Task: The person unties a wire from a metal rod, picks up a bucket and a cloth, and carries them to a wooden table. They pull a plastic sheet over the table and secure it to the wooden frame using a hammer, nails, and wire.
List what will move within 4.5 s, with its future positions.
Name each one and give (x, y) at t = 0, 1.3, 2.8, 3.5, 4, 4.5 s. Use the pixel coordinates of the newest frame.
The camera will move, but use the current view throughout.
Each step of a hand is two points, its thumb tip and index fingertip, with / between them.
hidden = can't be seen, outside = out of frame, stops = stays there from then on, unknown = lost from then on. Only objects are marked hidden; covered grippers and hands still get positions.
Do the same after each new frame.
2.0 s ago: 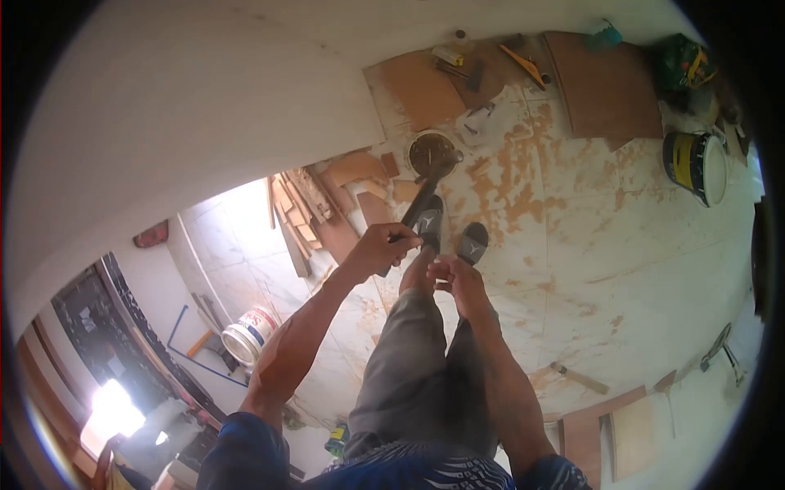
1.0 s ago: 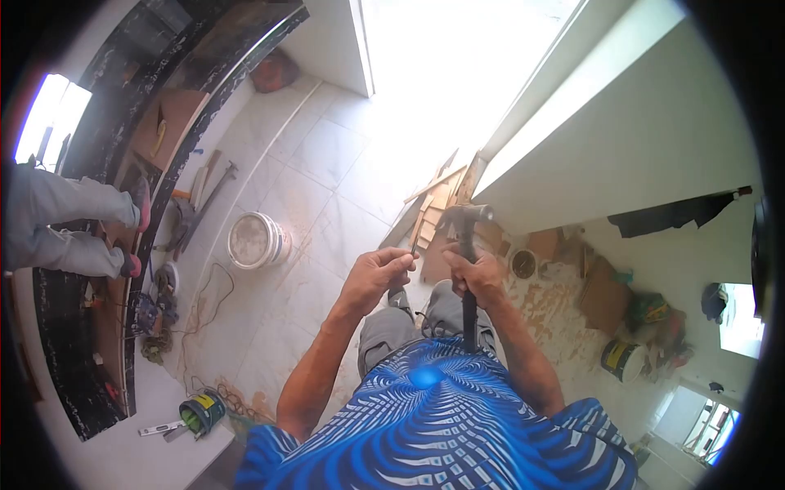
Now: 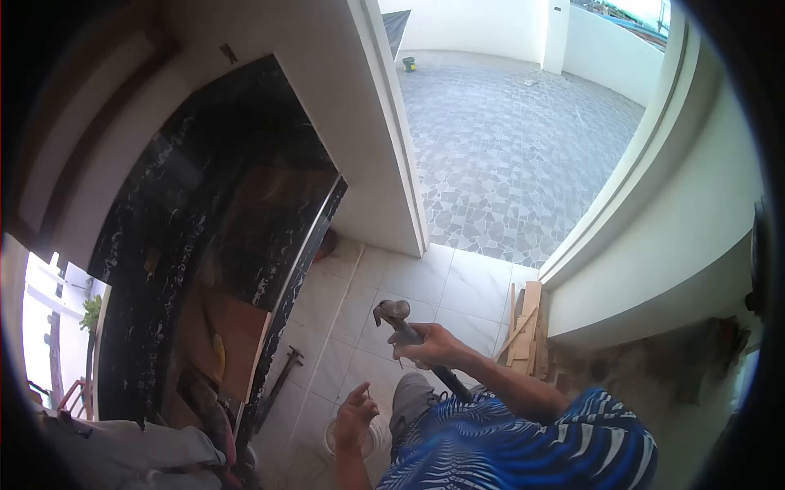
claw hammer with black handle: (416, 342) (499, 79) (401, 28) (380, 20) (365, 23) (361, 24)
small metal nail: (400, 361) (487, 83) (367, 30) (357, 33) stops
left hand: (373, 401)/(368, 385) (484, 85)/(484, 89) (367, 31)/(367, 32) (357, 33)/(356, 35) stops
right hand: (400, 352)/(398, 346) (491, 79)/(491, 80) (398, 28)/(398, 30) (378, 21)/(377, 21) (363, 24)/(360, 23) (360, 25)/(355, 24)

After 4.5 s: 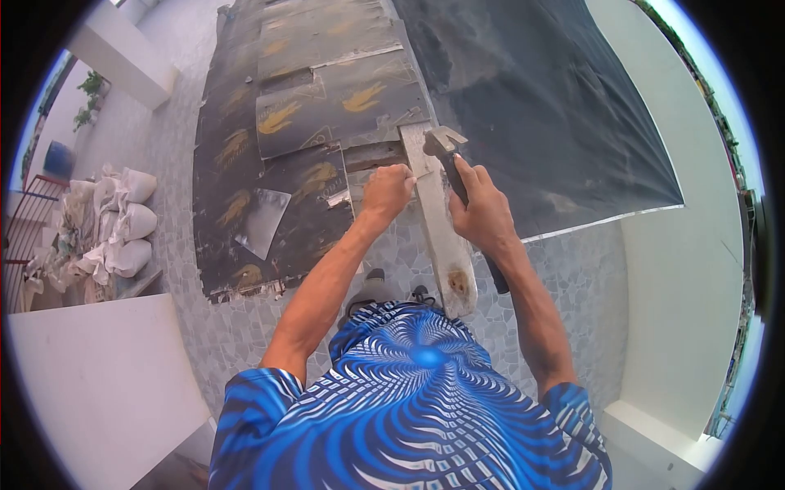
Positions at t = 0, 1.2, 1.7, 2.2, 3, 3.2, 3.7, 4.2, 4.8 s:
claw hammer with black handle: (466, 198) (464, 201) (461, 199) (531, 237) (498, 255) (495, 250) (569, 251) (510, 294) (505, 309)
small metal nail: (422, 175) (423, 175) (422, 175) (423, 176) (406, 295) (402, 305) (409, 293) (408, 311) (488, 302)
dark plastic sheet with silver edging: (534, 104) (534, 104) (534, 104) (534, 104) (534, 104) (542, 169) (560, 171) (573, 187) (574, 214)
left hand: (414, 180)/(407, 180) (414, 180)/(408, 179) (413, 178)/(408, 178) (412, 180)/(407, 182) (408, 302)/(411, 307) (404, 311)/(408, 317) (406, 303)/(405, 306) (404, 315)/(397, 318) (474, 313)/(475, 310)
right hand: (453, 197)/(457, 161) (452, 200)/(457, 165) (452, 203)/(456, 171) (517, 230)/(523, 223) (493, 247)/(494, 242) (492, 239)/(492, 236) (554, 245)/(551, 238) (497, 288)/(497, 281) (496, 304)/(495, 298)

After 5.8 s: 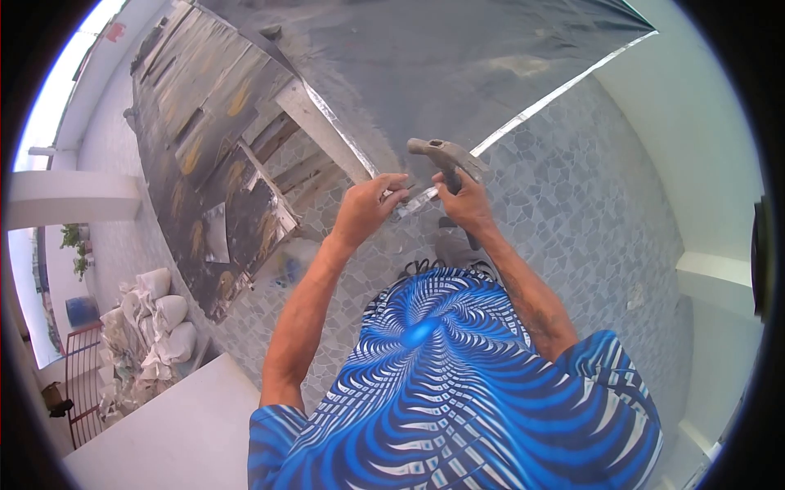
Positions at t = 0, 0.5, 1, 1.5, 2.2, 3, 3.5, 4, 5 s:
claw hammer with black handle: (454, 186) (454, 190) (454, 198) (451, 193) (447, 194) (448, 225) (433, 239) (438, 245) (435, 249)
small metal nail: (408, 187) (403, 190) (402, 204) (399, 205) (397, 208) (393, 207) (394, 208) (394, 209) hidden
dark plastic sheet with silver edging: (435, 61) (444, 64) (446, 78) (438, 81) (426, 87) (415, 91) (407, 99) (404, 98) (415, 88)
left hand: (402, 194)/(404, 178) (400, 197)/(400, 192) (397, 210)/(397, 202) (396, 210)/(395, 203) (393, 212)/(394, 204) (389, 213)/(391, 206) (389, 214)/(391, 206) (389, 215)/(391, 208) (375, 190)/(358, 193)
right hand: (441, 186)/(438, 180) (441, 190)/(436, 183) (443, 196)/(441, 184) (440, 188)/(437, 178) (435, 190)/(434, 182) (430, 231)/(441, 205) (421, 242)/(434, 220) (418, 246)/(432, 235) (421, 248)/(431, 223)

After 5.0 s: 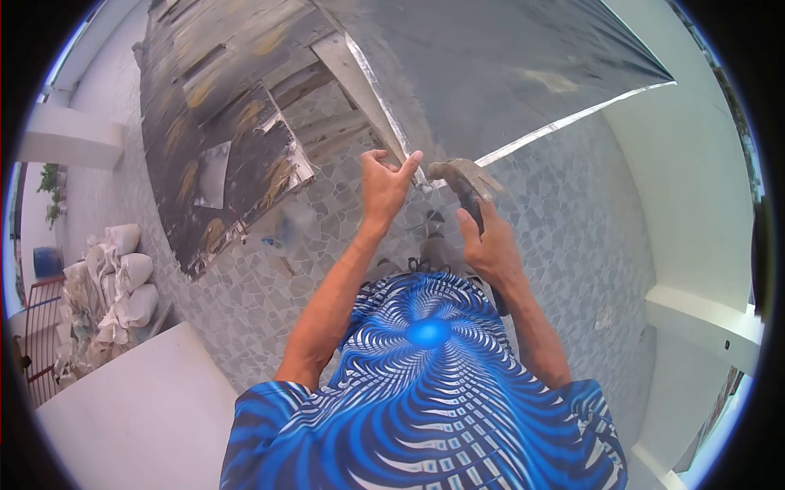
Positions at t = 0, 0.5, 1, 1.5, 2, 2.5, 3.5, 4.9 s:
claw hammer with black handle: (476, 220) (470, 217) (478, 216) (489, 213) (463, 229) (495, 202) (464, 180) (494, 143)
left hand: (416, 153)/(390, 155) (419, 157)/(407, 179) (418, 157)/(400, 181) (409, 151)/(401, 181) (404, 145)/(398, 173) (404, 146)/(395, 173) (404, 148)/(397, 173) (443, 128)/(431, 136)
right hand: (464, 216)/(472, 195) (459, 213)/(466, 199) (466, 203)/(471, 210) (482, 191)/(475, 205) (462, 209)/(457, 215) (482, 185)/(476, 190) (441, 176)/(452, 171) (473, 139)/(478, 143)

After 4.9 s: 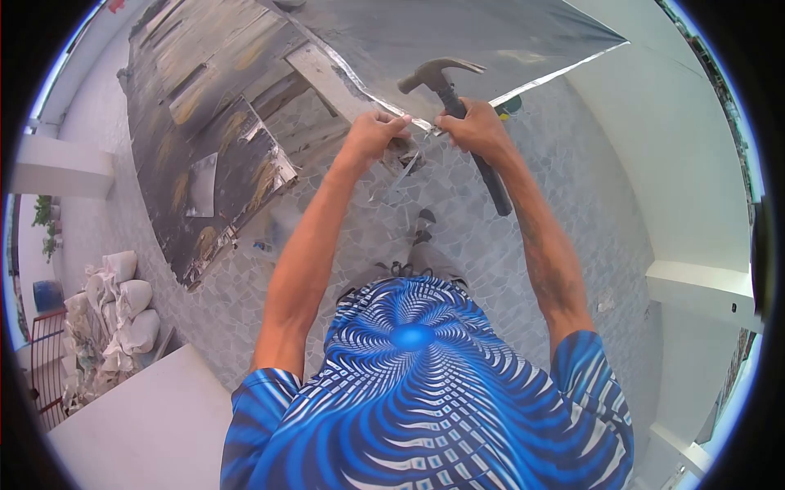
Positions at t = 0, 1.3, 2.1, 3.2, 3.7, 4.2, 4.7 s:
claw hammer with black handle: (461, 120) (405, 153) (404, 156) (433, 161) (411, 157) (421, 147) (416, 147)
dark plastic sheet with silver edging: (448, 43) (437, 41) (404, 66) (426, 56) (417, 57) (418, 54) (415, 50)
left hand: (412, 115)/(403, 125) (367, 140)/(352, 132) (378, 148)/(376, 136) (402, 153)/(395, 155) (390, 156)/(383, 156) (395, 148)/(385, 148) (396, 155)/(402, 147)
right hand: (440, 119)/(446, 123) (391, 160)/(402, 159) (389, 159)/(398, 154) (422, 162)/(430, 164) (402, 159)/(416, 158) (407, 155)/(423, 153) (404, 152)/(417, 150)

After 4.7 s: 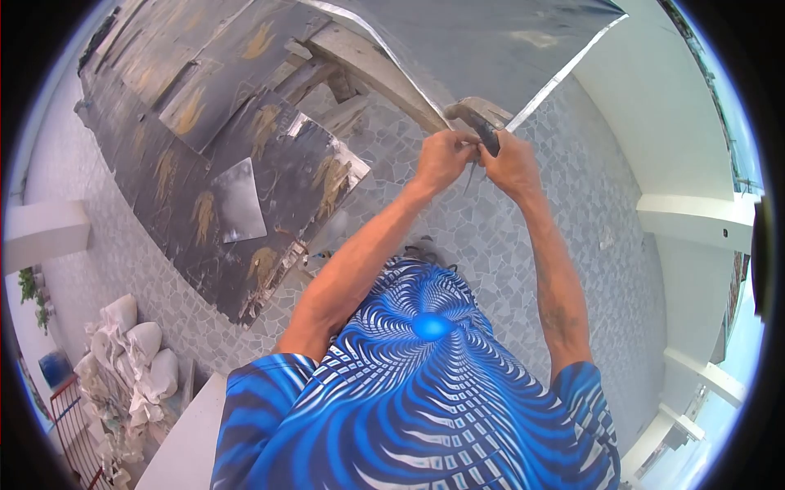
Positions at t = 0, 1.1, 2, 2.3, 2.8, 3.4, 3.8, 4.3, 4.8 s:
claw hammer with black handle: (491, 141) (511, 162) (522, 193) (530, 185) (545, 195) (507, 209) (512, 203) (515, 165) (508, 173)
small metal nail: hidden (481, 151) (475, 151) (479, 150) (478, 152) (501, 131) (496, 140) (493, 148) (501, 162)
dark plastic sheet with silver edging: (485, 49) (447, 33) (448, 33) (452, 32) (488, 35) (549, 74) (534, 71) (534, 72) (503, 53)
left hand: (473, 149)/(476, 141) (478, 155)/(481, 146) (472, 154)/(473, 146) (474, 151)/(476, 143) (474, 152)/(475, 147) (504, 130)/(500, 130) (500, 138)/(493, 133) (495, 153)/(488, 147) (498, 163)/(499, 157)
right hand: (482, 147)/(490, 143) (504, 163)/(500, 158) (514, 188)/(524, 182) (520, 183)/(531, 178) (541, 185)/(543, 188) (509, 198)/(502, 204) (516, 187)/(507, 191) (516, 159)/(509, 158) (506, 169)/(503, 166)

